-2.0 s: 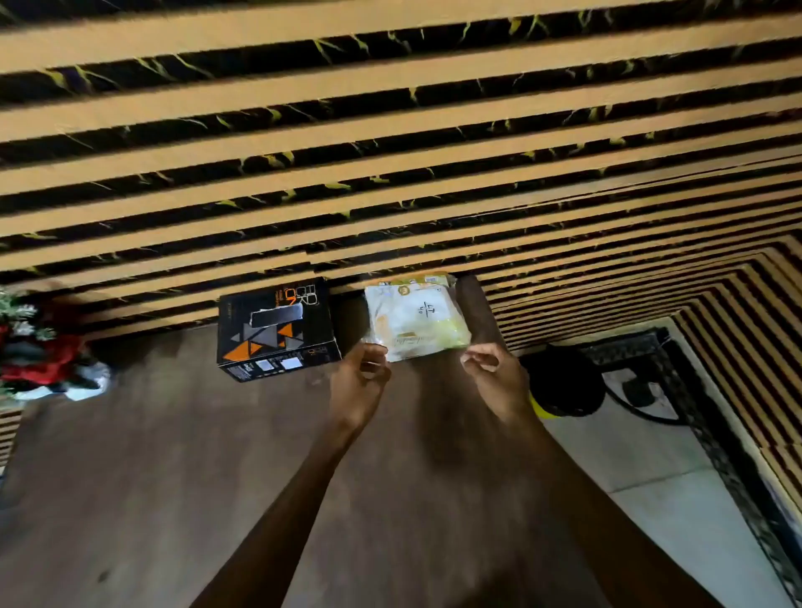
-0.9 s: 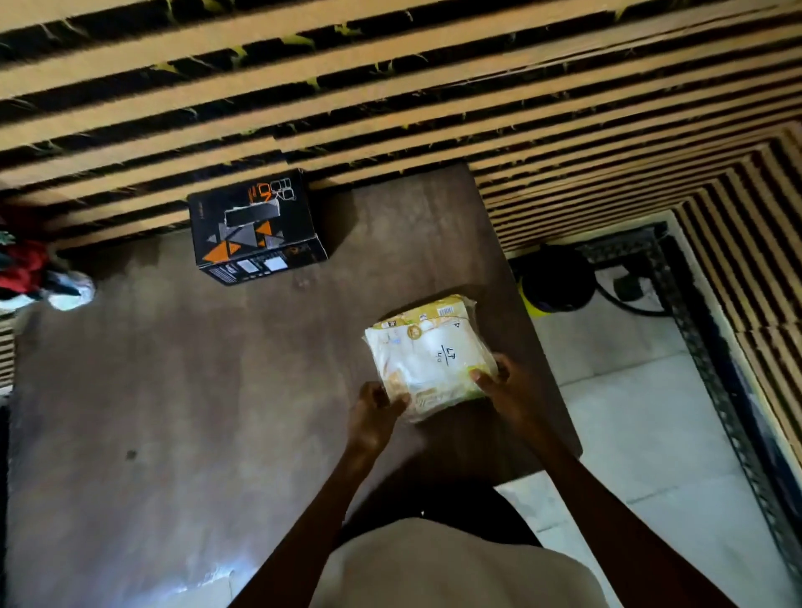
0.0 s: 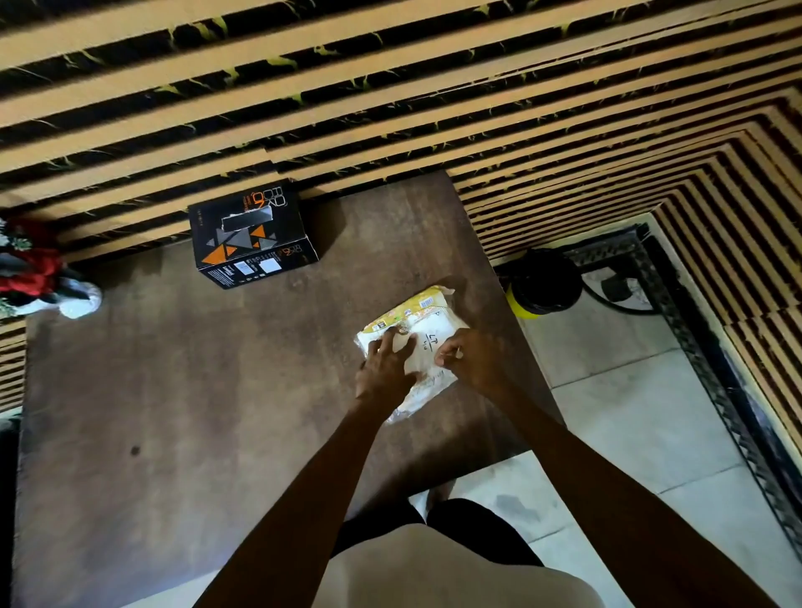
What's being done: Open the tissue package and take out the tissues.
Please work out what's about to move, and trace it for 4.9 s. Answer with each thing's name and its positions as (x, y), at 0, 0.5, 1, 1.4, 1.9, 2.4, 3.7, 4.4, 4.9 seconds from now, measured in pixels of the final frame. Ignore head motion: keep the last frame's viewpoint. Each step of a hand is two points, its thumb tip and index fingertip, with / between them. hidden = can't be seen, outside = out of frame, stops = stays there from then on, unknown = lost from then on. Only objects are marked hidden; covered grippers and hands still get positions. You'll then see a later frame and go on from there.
clear plastic tissue package with yellow edge: (412, 346) (414, 345) (428, 345) (437, 348) (437, 343) (428, 343) (385, 354) (439, 315) (428, 323)
stack of white tissues with orange border: (419, 350) (421, 347) (430, 348) (438, 349) (437, 342) (427, 341) (483, 357) (469, 397) (470, 401)
left hand: (420, 374)/(413, 334) (431, 378)/(412, 335) (450, 402)/(449, 398) (450, 384)/(453, 384) (458, 384)/(462, 387) (408, 348)/(384, 327) (328, 356)/(332, 358) (382, 344)/(388, 351) (370, 349)/(368, 344)
right hand: (441, 362)/(442, 363) (434, 366)/(440, 365) (491, 389)/(492, 395) (495, 399)/(488, 405) (468, 393)/(462, 387) (435, 350)/(464, 346) (506, 358)/(507, 341) (493, 394)/(486, 384) (462, 330)/(467, 323)

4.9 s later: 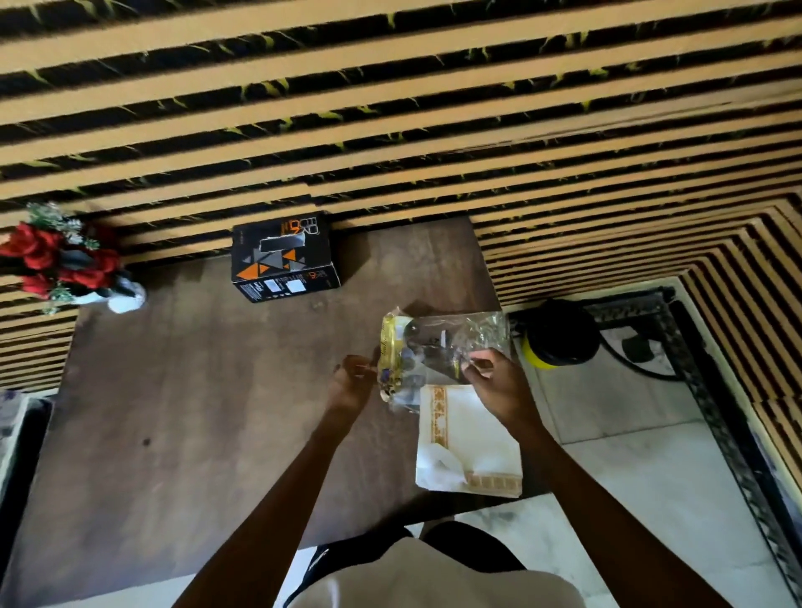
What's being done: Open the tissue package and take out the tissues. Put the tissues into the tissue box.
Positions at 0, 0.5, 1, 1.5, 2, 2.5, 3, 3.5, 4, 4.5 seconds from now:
black tissue box with orange and gray triangles: (284, 257) (279, 250) (271, 295) (277, 392) (274, 430) (279, 424) (280, 424) (265, 429) (237, 435) (238, 435)
left hand: (374, 374)/(372, 369) (258, 277)/(233, 270) (234, 327)/(224, 309) (235, 440)/(218, 412) (242, 474)/(194, 446) (294, 477)/(280, 388) (291, 478)/(280, 389) (307, 469)/(294, 389) (317, 455)/(313, 393) (323, 479)/(310, 383)
right hand: (462, 367)/(468, 360) (310, 263)/(338, 250) (289, 319)/(323, 304) (311, 422)/(334, 394) (334, 449)/(337, 430) (337, 423)/(333, 411) (338, 419)/(340, 407) (368, 429)/(375, 405) (391, 404)/(402, 395) (463, 444)/(505, 402)

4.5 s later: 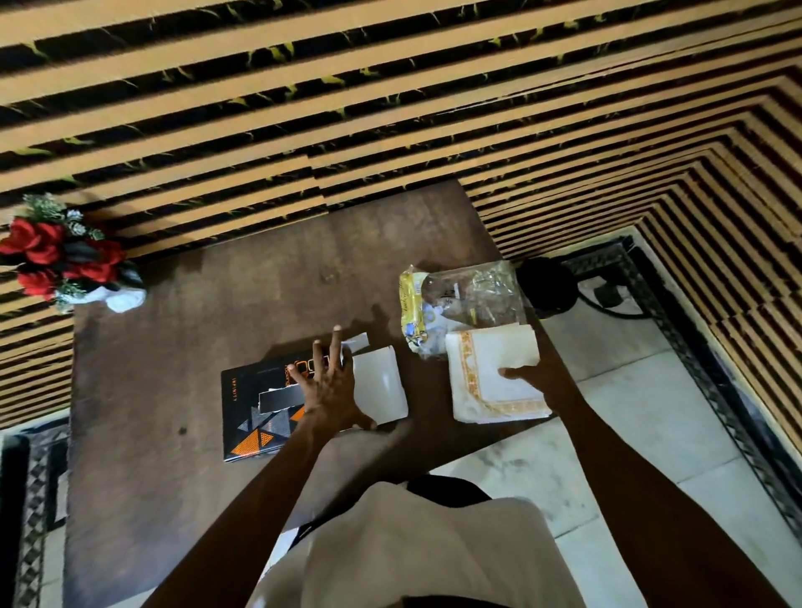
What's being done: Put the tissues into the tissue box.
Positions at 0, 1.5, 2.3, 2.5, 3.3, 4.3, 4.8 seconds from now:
stack of white tissues with orange border: (497, 372) (391, 377) (387, 376) (386, 378) hidden hidden hidden
left hand: (378, 427)/(347, 344) (358, 386)/(354, 360) (358, 387)/(356, 385) (356, 396)/(350, 363) (341, 432)/(316, 341) (321, 398)/(289, 401) (322, 444)/(299, 398)
right hand: (498, 377)/(526, 336) (409, 365)/(405, 359) (396, 381)/(394, 362) (396, 385)/(393, 366) (335, 373)/(320, 384) (333, 419)/(343, 384) (321, 421)/(338, 375)

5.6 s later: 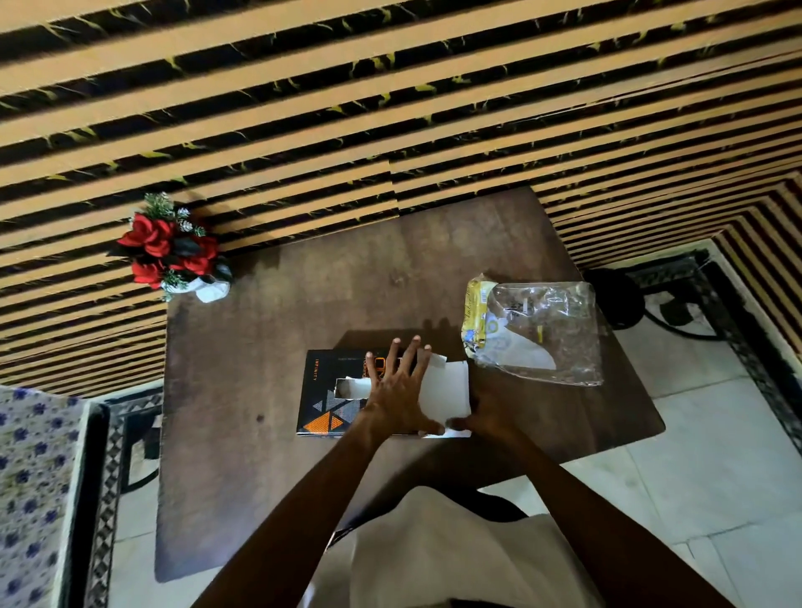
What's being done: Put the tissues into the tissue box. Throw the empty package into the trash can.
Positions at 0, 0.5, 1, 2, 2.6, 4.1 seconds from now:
clear plastic tissue package with yellow edge: (533, 328) (533, 328) (533, 328) (533, 328) (533, 328) (695, 295)
black tissue box with orange and gray triangles: (358, 392) (353, 392) (356, 400) (329, 322) (309, 211) (465, 208)
left hand: (445, 432)/(424, 346) (421, 417)/(424, 357) (418, 385)/(421, 360) (329, 343)/(316, 321) (310, 252)/(297, 231) (728, 318)/(699, 276)
right hand: (448, 425)/(459, 397) (447, 423)/(458, 415) (423, 400)/(439, 404) (394, 336)/(410, 320) (373, 235)/(378, 227) (713, 300)/(701, 296)

